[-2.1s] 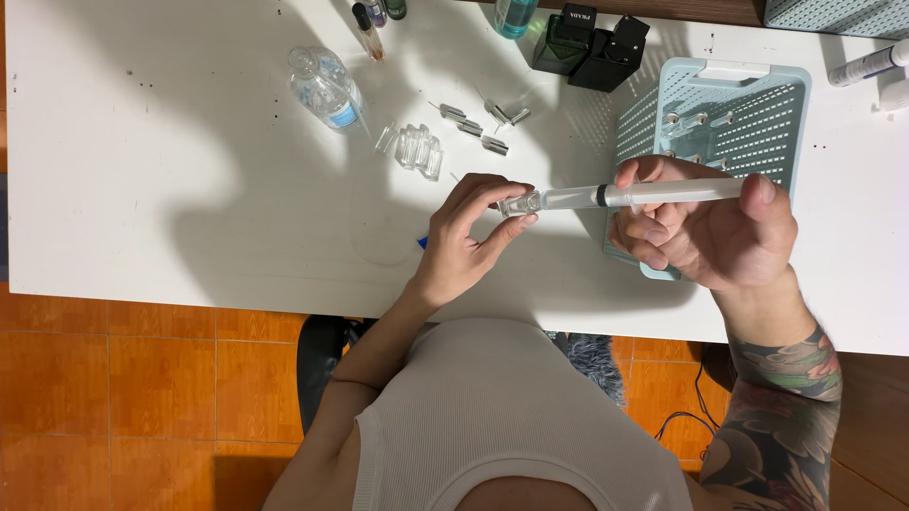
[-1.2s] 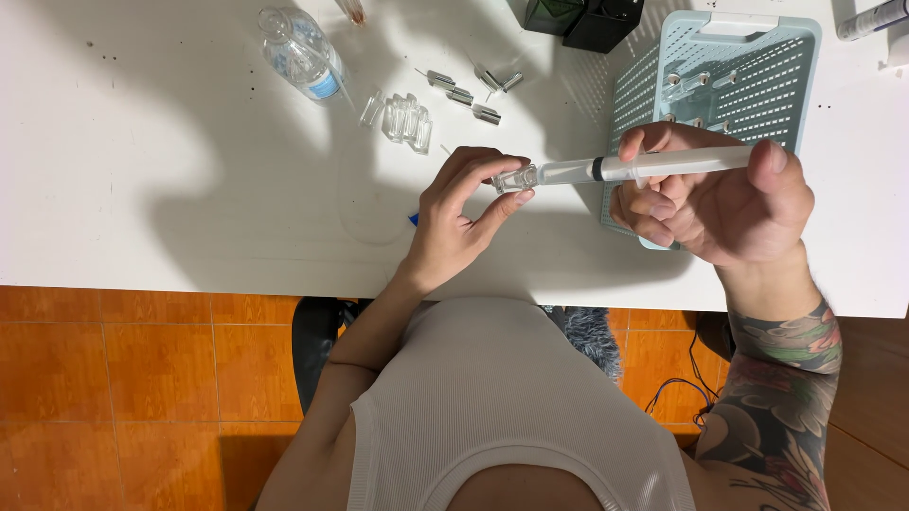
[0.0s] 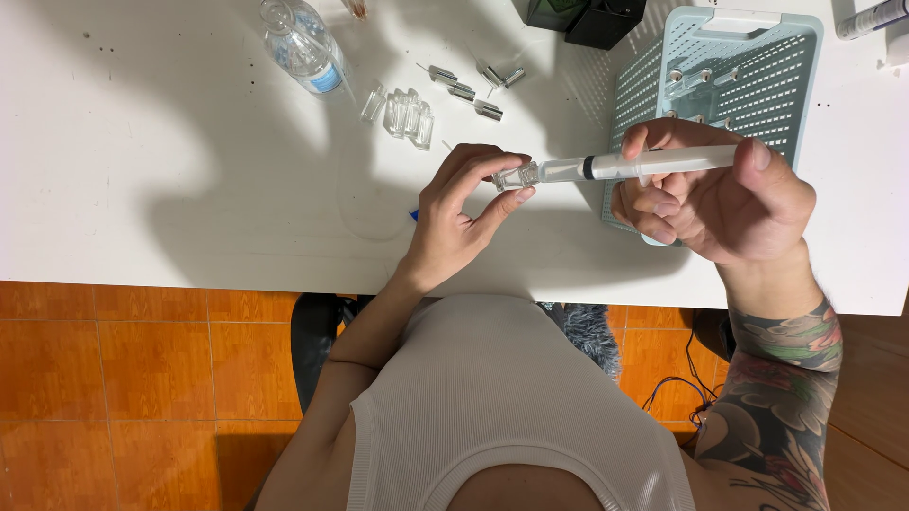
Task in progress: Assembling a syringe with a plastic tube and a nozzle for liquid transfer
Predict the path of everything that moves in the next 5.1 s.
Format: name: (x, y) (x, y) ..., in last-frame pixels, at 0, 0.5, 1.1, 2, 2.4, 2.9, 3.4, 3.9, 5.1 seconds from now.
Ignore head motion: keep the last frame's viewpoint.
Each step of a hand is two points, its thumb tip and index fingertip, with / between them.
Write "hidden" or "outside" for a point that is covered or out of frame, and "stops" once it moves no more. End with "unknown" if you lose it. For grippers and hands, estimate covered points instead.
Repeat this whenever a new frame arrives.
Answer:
plastic syringe: (631, 165) (628, 166) (597, 102) outside outside outside outside outside (236, 3)
small glass vial: (516, 177) (514, 177) (470, 172) (443, 214) (447, 214) (455, 213) (458, 213) stops
left hand: (526, 188)/(519, 163) (524, 188)/(517, 164) (479, 184)/(472, 159) (453, 225)/(442, 202) (456, 226)/(447, 205) (463, 226)/(456, 203) (465, 225)/(458, 202) (466, 226)/(457, 205) (469, 232)/(458, 208)
right hand: (749, 151)/(629, 162) (738, 152)/(623, 167) (735, 94)/(603, 103) outside outside outside outside outside outside

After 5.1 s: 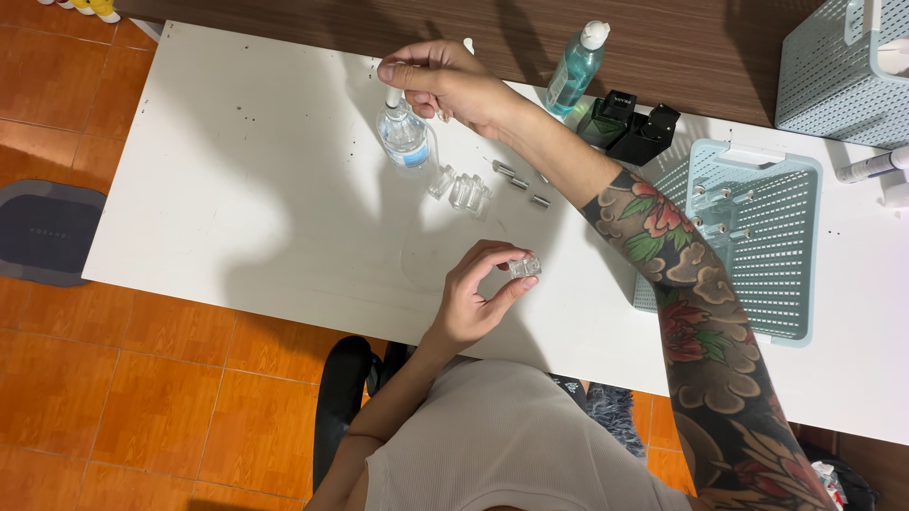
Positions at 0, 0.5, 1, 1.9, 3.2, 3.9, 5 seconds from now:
plastic syringe: (393, 95) (398, 90) (496, 133) (579, 223) (553, 216) stops
small glass vial: (524, 267) (525, 268) (510, 261) (495, 244) (536, 246) (557, 250) (573, 232)
silver spray nozzle cap: (563, 175) (563, 175) (563, 175) (563, 175) (599, 222) (609, 222) (607, 220)
left hand: (530, 278)/(524, 257) (530, 278)/(525, 259) (518, 275)/(507, 250) (500, 257)/(488, 237) (541, 261)/(530, 238) (562, 264)/(556, 240) (583, 243)/(577, 217)
right hand: (379, 73)/(381, 79) (385, 68)/(389, 73) (493, 147)/(480, 120) (568, 250)/(571, 231) (598, 230)/(597, 215) (602, 231)/(592, 220) (603, 225)/(599, 216)

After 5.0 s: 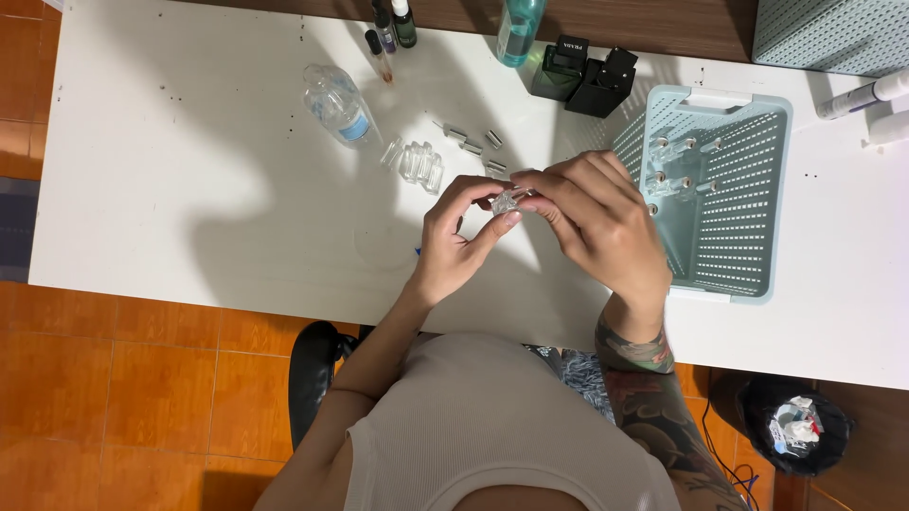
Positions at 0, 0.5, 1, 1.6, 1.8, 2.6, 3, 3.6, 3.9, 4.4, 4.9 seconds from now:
small glass vial: (504, 203) (505, 211) (510, 210) (513, 215) (510, 213) (504, 223) (522, 219) (704, 217) (697, 212) (679, 214) (676, 213)
silver spray nozzle cap: (518, 193) (515, 210) (526, 206) (524, 207) (524, 207) (513, 222) (528, 217) (722, 218) (714, 218) (695, 217) (691, 214)
left hand: (516, 214)/(507, 186) (513, 221)/(506, 197) (518, 222)/(508, 198) (521, 223)/(515, 196) (520, 224)/(514, 197) (507, 233)/(501, 214) (517, 231)/(509, 221) (520, 240)/(511, 203) (491, 229)/(482, 202) (484, 223)/(477, 200) (484, 223)/(479, 201)
right hand: (520, 197)/(518, 187) (515, 209)/(507, 195) (528, 212)/(520, 192) (526, 215)/(507, 201) (520, 215)/(506, 195) (493, 233)/(505, 211) (507, 227)/(537, 202) (703, 228)/(713, 204) (700, 217)/(697, 203) (688, 221)/(680, 209) (653, 223)/(665, 201)

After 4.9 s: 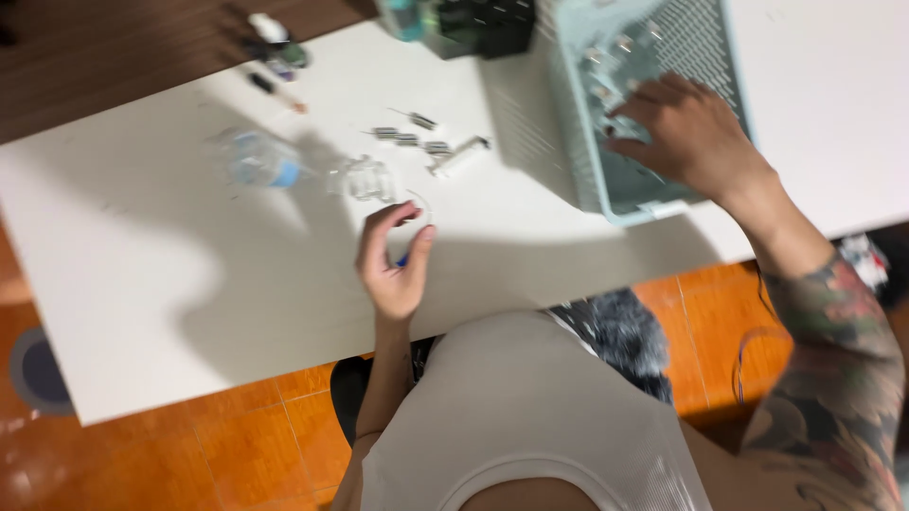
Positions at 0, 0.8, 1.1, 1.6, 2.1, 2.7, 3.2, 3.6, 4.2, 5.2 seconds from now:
plastic syringe: (460, 156) (460, 156) (460, 156) (460, 156) (443, 167) (470, 184) (461, 210) (469, 207) (466, 207) (477, 220)
clear plastic tube with blue clamp: (402, 261) (402, 261) (408, 250) (403, 246) (379, 248) (374, 247) (381, 251) (379, 250) (376, 253) (386, 256)
left hand: (426, 225)/(411, 207) (399, 231)/(387, 217) (422, 236)/(405, 233) (417, 239)/(411, 236) (383, 235)/(391, 230) (374, 232)/(387, 224) (387, 230)/(399, 222) (381, 227)/(395, 214) (381, 227)/(395, 217) (402, 231)/(407, 227)
right hand: (607, 146)/(613, 117) (617, 135)/(621, 111) (518, 267)/(512, 265) (451, 217)/(444, 205) (458, 182)/(451, 165) (463, 200)/(456, 172) (451, 224)/(453, 204) (464, 225)/(463, 220) (463, 229)/(460, 218) (455, 233)/(453, 210)

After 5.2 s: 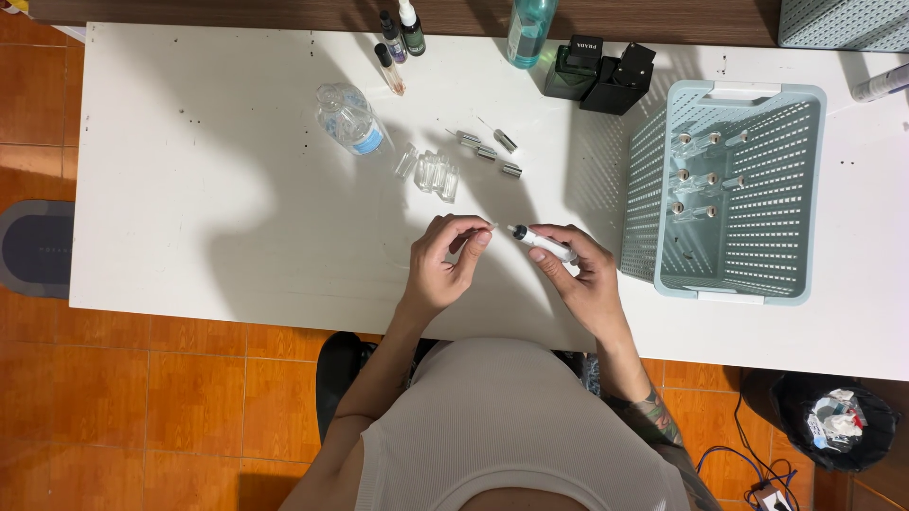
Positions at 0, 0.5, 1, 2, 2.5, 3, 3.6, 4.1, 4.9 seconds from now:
plastic syringe: (547, 247) (546, 243) (546, 245) (549, 254) (547, 256) (543, 266) (540, 269) (578, 270) (570, 271)
clear plastic tube with blue clamp: (452, 250) (456, 243) (457, 245) (459, 249) (454, 252) (415, 238) (420, 242) (465, 248) (466, 248)
left hand: (482, 232)/(488, 230) (485, 224)/(493, 221) (486, 229)/(496, 224) (496, 242)/(505, 236) (498, 244)/(505, 237) (492, 241)/(499, 244) (487, 237)/(503, 251) (474, 249)/(485, 246) (471, 254)/(481, 245)
right hand: (527, 251)/(533, 230) (532, 246)/(533, 226) (538, 248)/(536, 229) (542, 254)/(538, 238) (537, 256)/(535, 239) (536, 266)/(532, 252) (530, 268)/(528, 259) (568, 267)/(567, 255) (561, 270)/(560, 256)

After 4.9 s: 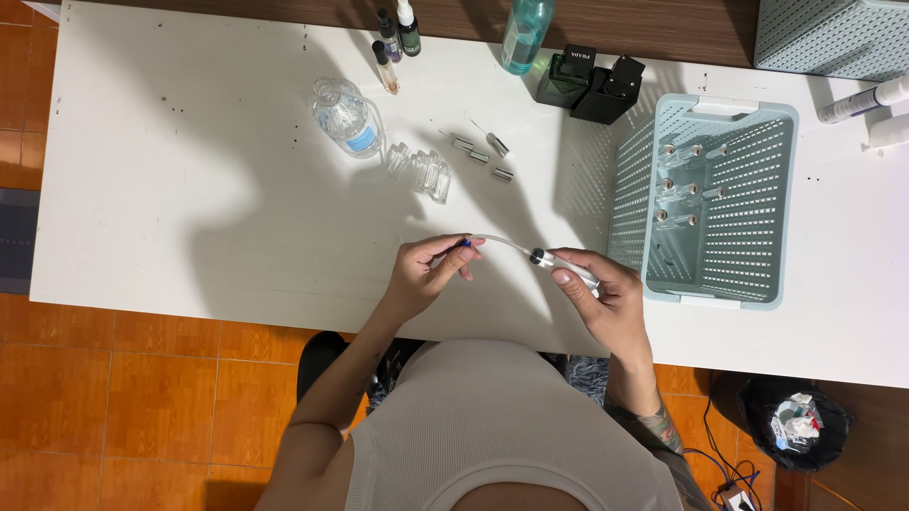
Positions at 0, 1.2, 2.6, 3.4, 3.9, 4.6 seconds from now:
plastic syringe: (565, 270) (555, 266) (555, 269) (552, 267) (549, 266) (497, 261)
clear plastic tube with blue clamp: (462, 246) (447, 224) (441, 228) (445, 234) (449, 228) (416, 190)
left hand: (467, 251)/(477, 243) (444, 239)/(439, 192) (430, 239)/(391, 195) (436, 236)/(432, 223) (443, 231)/(418, 208) (462, 248)/(499, 246)
right hand: (556, 269)/(555, 255) (543, 265)/(539, 255) (552, 269)/(544, 256) (549, 268)/(542, 256) (544, 266)/(537, 254) (498, 281)/(529, 225)

